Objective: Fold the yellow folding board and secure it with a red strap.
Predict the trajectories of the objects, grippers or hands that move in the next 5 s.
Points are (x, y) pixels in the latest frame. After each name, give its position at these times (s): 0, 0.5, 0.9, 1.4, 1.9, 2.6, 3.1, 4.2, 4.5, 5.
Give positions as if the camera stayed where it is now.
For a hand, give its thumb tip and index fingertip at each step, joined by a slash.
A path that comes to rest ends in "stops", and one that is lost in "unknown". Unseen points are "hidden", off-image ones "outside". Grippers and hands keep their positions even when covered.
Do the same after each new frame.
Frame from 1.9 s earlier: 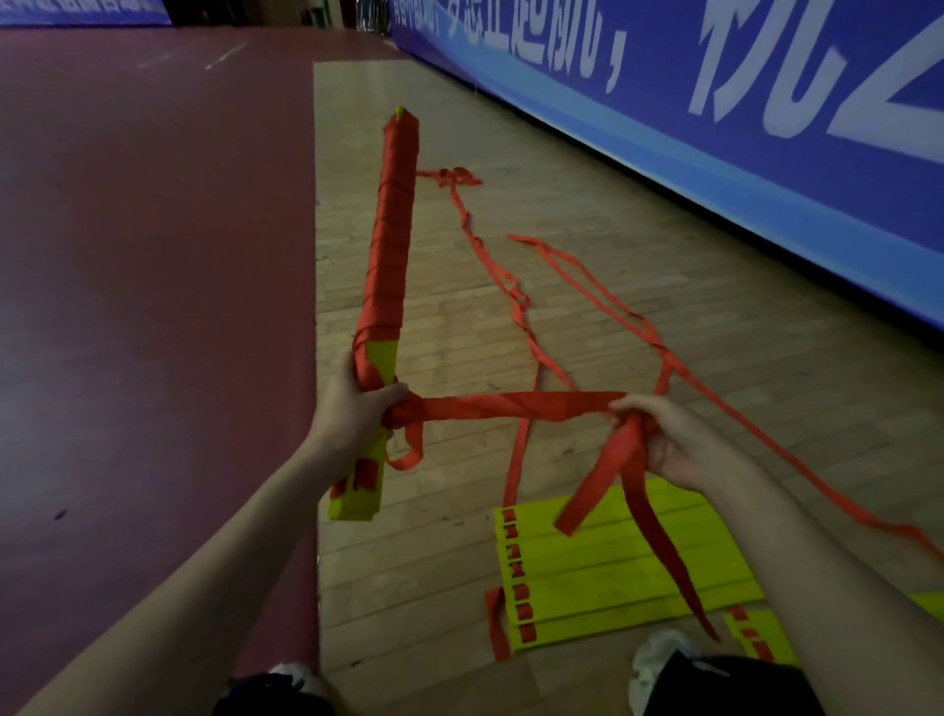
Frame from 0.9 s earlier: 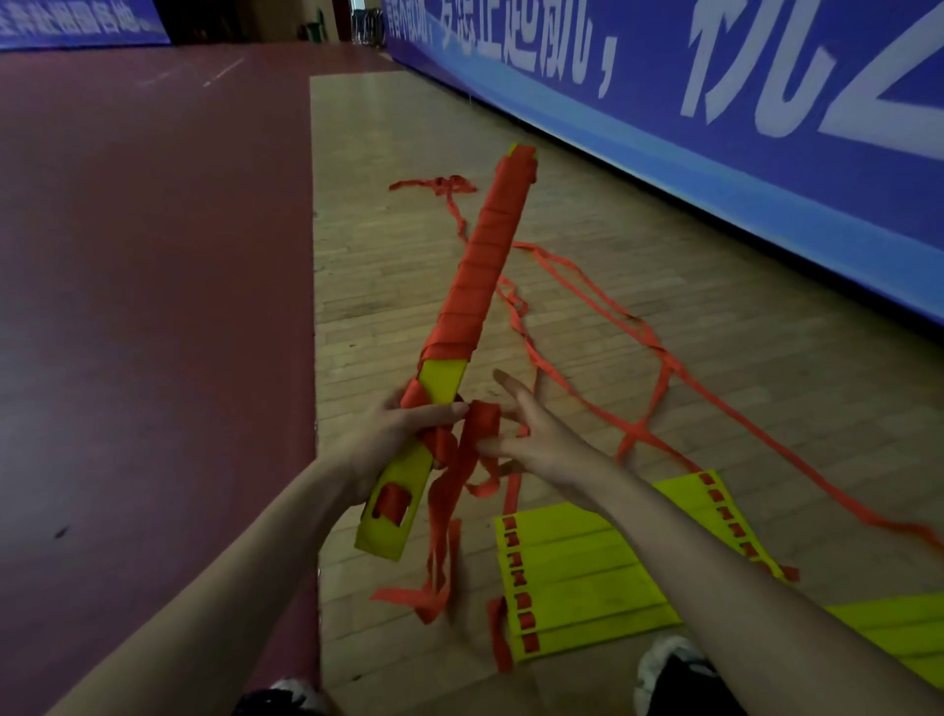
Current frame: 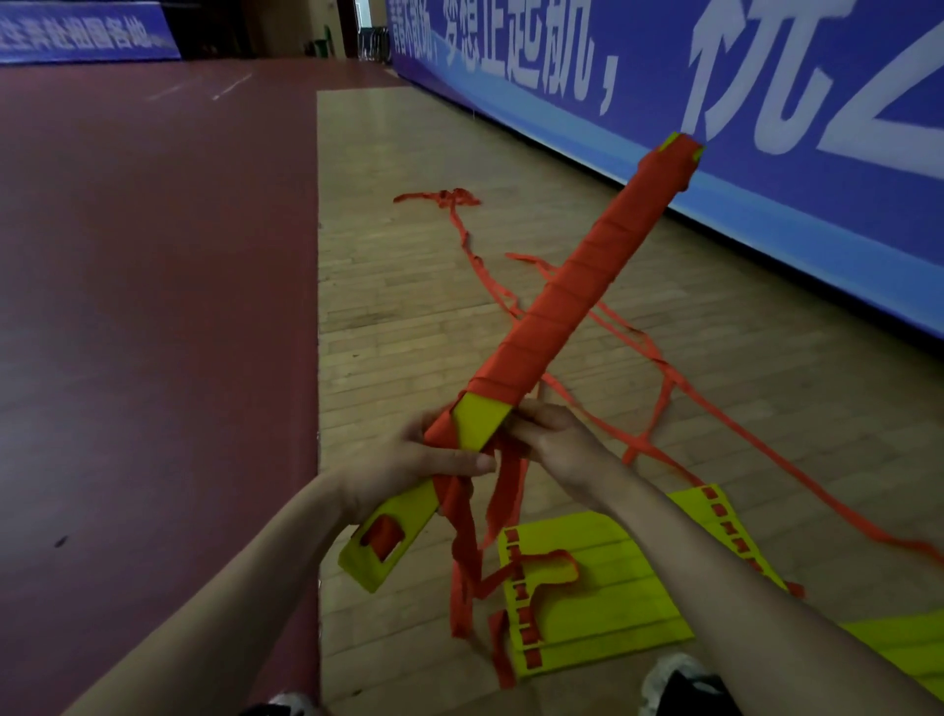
folded yellow slat board wrapped in red strap: (519, 363) (506, 370) (478, 363) (467, 371) (537, 392) (540, 389) (517, 384) (568, 351) (576, 313) (554, 325)
left hand: (495, 467)/(505, 428) (493, 460)/(494, 428) (483, 434)/(476, 409) (479, 462)/(464, 417) (497, 502)/(523, 423) (484, 503)/(515, 433) (484, 469)/(484, 421) (516, 429)/(487, 395) (519, 434)/(503, 419) (510, 436)/(521, 462)
right hand: (493, 419)/(476, 413) (496, 458)/(505, 411) (449, 500)/(442, 495) (544, 409)/(540, 414) (504, 464)/(509, 376) (518, 437)/(503, 431) (516, 435)/(521, 446) (509, 369)/(516, 418) (512, 367)/(530, 408) (518, 385)/(522, 417)

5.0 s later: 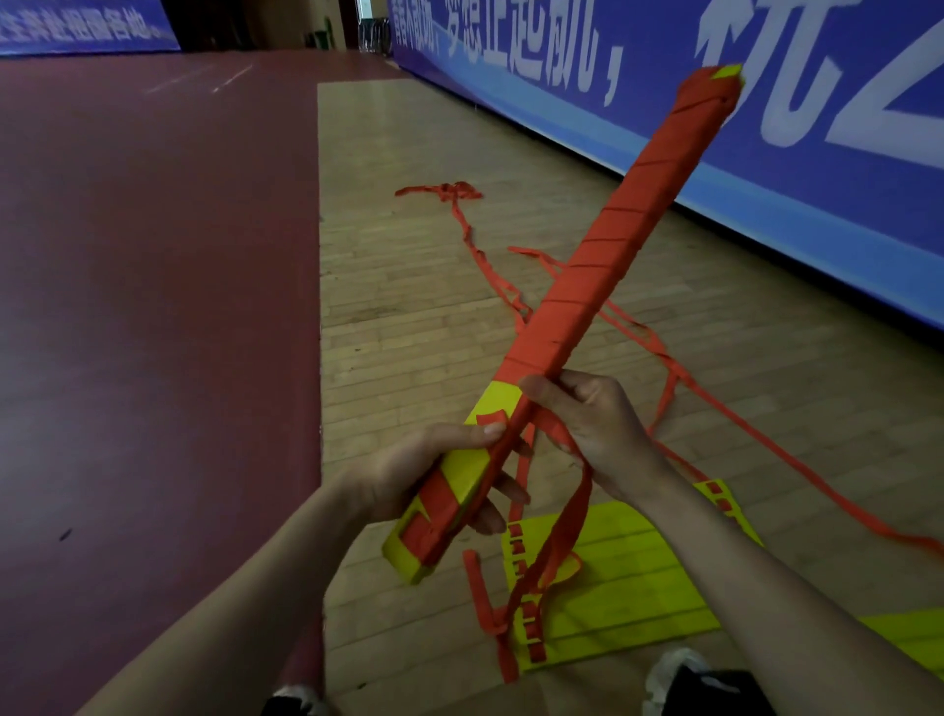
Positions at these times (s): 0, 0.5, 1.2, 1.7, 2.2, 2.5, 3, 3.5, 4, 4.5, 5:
folded yellow slat board wrapped in red strap: (563, 317) (512, 323) (585, 302) (592, 329) (588, 331) (587, 324) (584, 329) (596, 293) (622, 291) (624, 281) (602, 272)
left hand: (518, 431)/(529, 457) (482, 398)/(476, 420) (508, 420)/(494, 407) (525, 420)/(510, 402) (509, 415)/(540, 450) (500, 406)/(564, 450) (507, 406)/(536, 477) (504, 384)/(522, 449) (522, 391)/(499, 426) (522, 388)/(505, 411) (529, 421)/(530, 440)
right hand: (526, 379)/(530, 411) (528, 414)/(523, 406) (509, 373)/(525, 421) (521, 370)/(527, 404) (546, 377)/(541, 398) (543, 383)/(543, 402) (551, 386)/(544, 399) (539, 411)/(535, 415) (524, 403)/(535, 412) (531, 386)/(531, 399) (529, 381)/(529, 405)

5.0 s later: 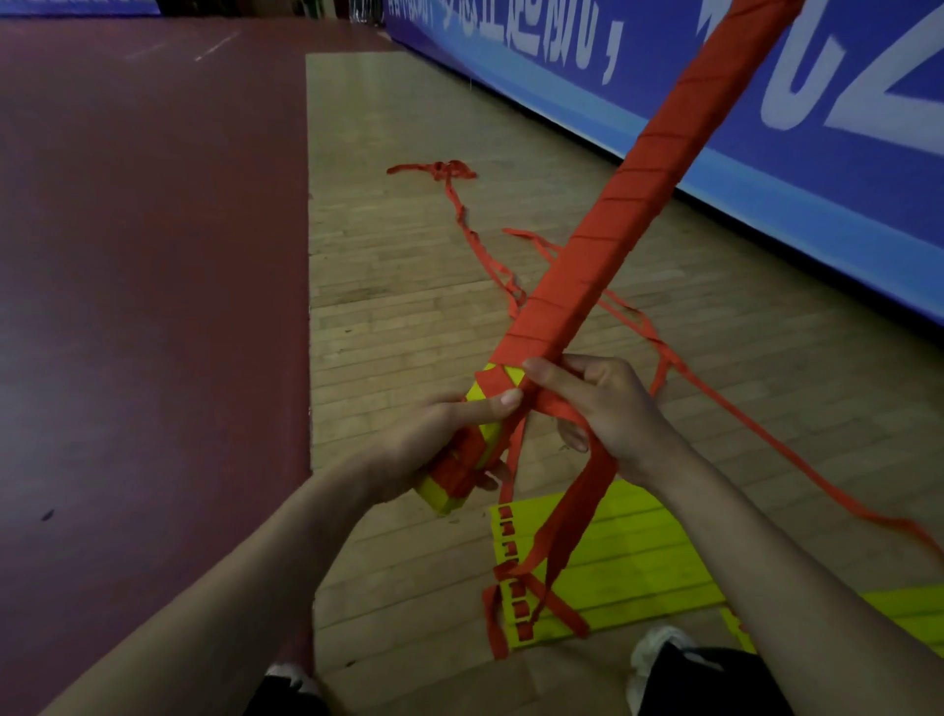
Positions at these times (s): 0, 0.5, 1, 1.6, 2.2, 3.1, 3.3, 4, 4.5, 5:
folded yellow slat board wrapped in red strap: (602, 248) (554, 256) (580, 256) (610, 283) (564, 293) (627, 239) (638, 215) (644, 237) (614, 253) (609, 286)
left hand: (522, 402)/(523, 422) (492, 374)/(489, 404) (498, 364)/(492, 385) (497, 390)/(506, 414) (501, 404)/(498, 393) (527, 405)/(498, 373) (542, 401)/(505, 387) (504, 382)/(515, 413) (521, 385)/(519, 411) (528, 410)/(493, 412)
right hand: (524, 361)/(523, 385) (513, 403)/(522, 407) (510, 349)/(512, 411) (510, 357)/(531, 418) (508, 370)/(498, 397) (508, 347)/(523, 391) (526, 344)/(522, 368) (536, 384)/(524, 380) (519, 415)/(533, 402) (507, 392)/(506, 400)

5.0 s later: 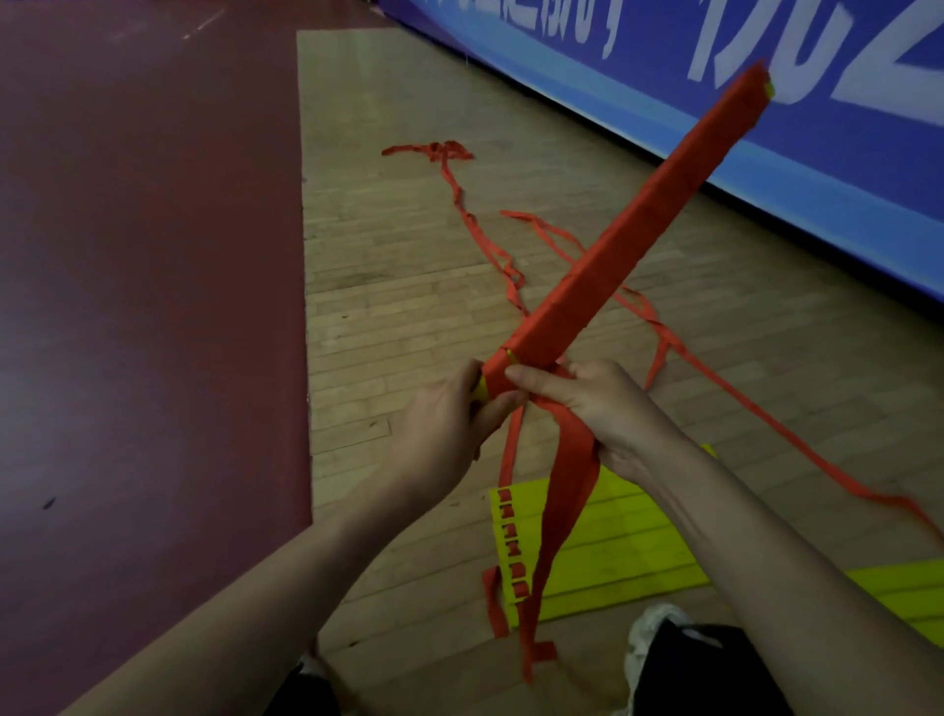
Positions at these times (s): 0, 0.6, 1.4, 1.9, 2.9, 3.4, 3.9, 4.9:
folded yellow slat board wrapped in red strap: (608, 263) (619, 233) (635, 229) (584, 230) (587, 246) (617, 233) (615, 250) (507, 331)
left hand: (524, 391)/(490, 394) (523, 401)/(510, 385) (514, 376)/(522, 406) (519, 374)/(506, 368) (535, 385)/(527, 399) (499, 376)/(516, 384) (518, 372)/(517, 376) (454, 389)/(473, 322)
right hand: (503, 373)/(503, 381) (508, 359)/(516, 375) (532, 393)/(534, 384) (522, 361)/(523, 377) (513, 334)/(525, 377) (526, 361)/(529, 368) (521, 332)/(522, 386) (502, 361)/(506, 385)

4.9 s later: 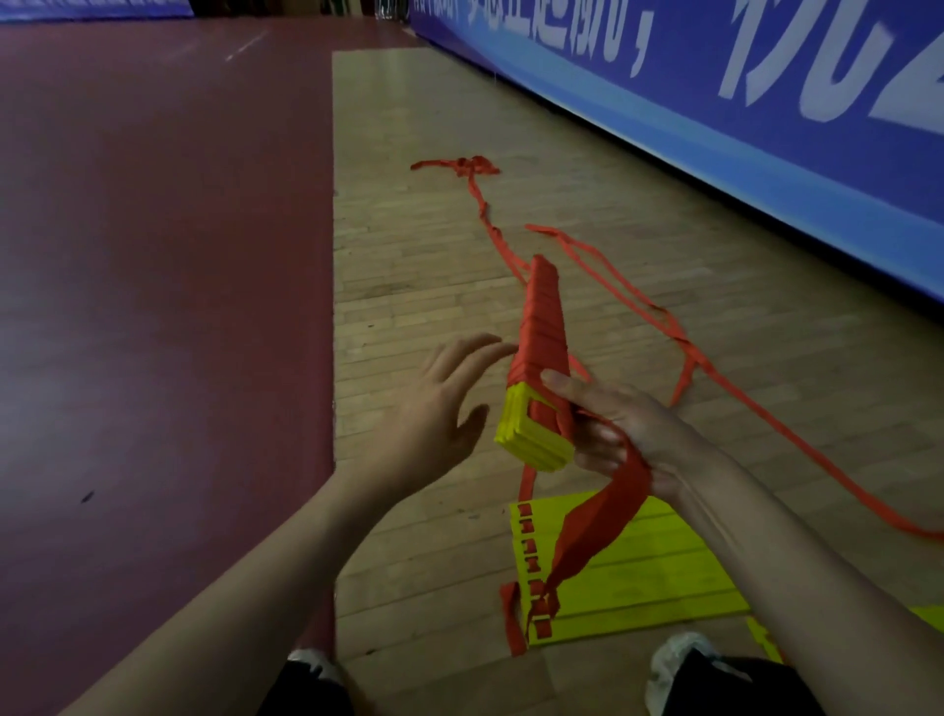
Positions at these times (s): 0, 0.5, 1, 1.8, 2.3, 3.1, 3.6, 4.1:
folded yellow slat board wrapped in red strap: (541, 347) (518, 379) (497, 408) (368, 486) (413, 460) (416, 479) (420, 483) (388, 497)

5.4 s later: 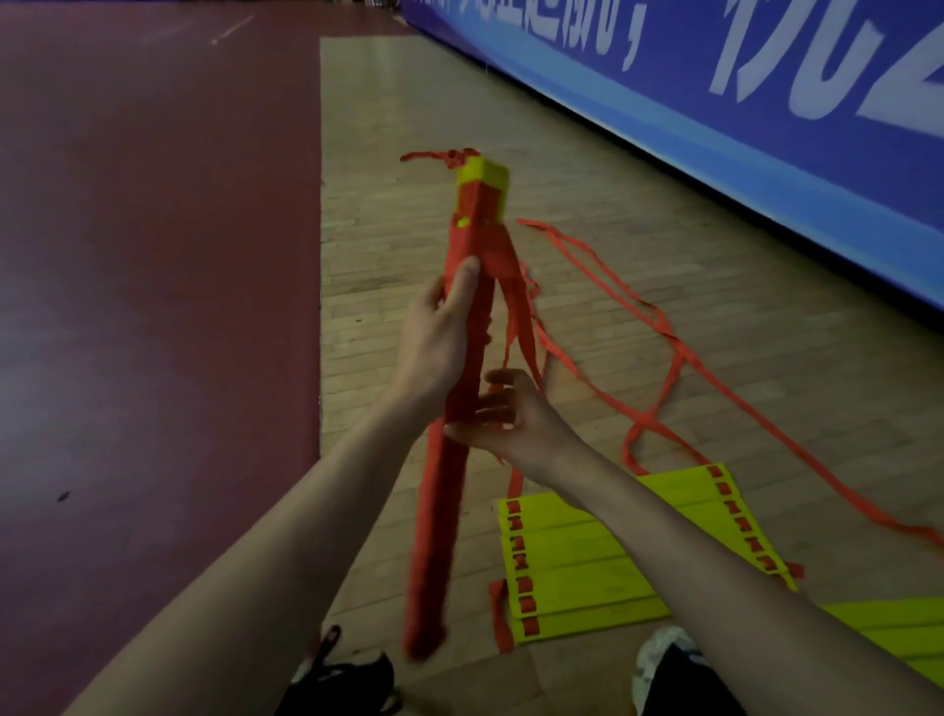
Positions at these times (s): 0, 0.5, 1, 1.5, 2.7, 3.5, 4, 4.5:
folded yellow slat board wrapped in red strap: (457, 391) (603, 433) (607, 455) (620, 443) (609, 446) (615, 438) (591, 448) (599, 439)
left hand: (473, 259)/(487, 287) (434, 343)/(403, 345) (455, 348)/(429, 347) (453, 359)/(468, 381) (454, 395)/(464, 395) (460, 416)/(471, 416) (449, 380)/(473, 405) (464, 423)/(473, 431)
right hand: (446, 430)/(479, 380) (524, 431)/(495, 357) (558, 455)/(499, 408) (614, 456)/(567, 441) (563, 483)/(566, 451) (555, 424)/(512, 375) (537, 469)/(548, 440) (550, 446)/(565, 446)

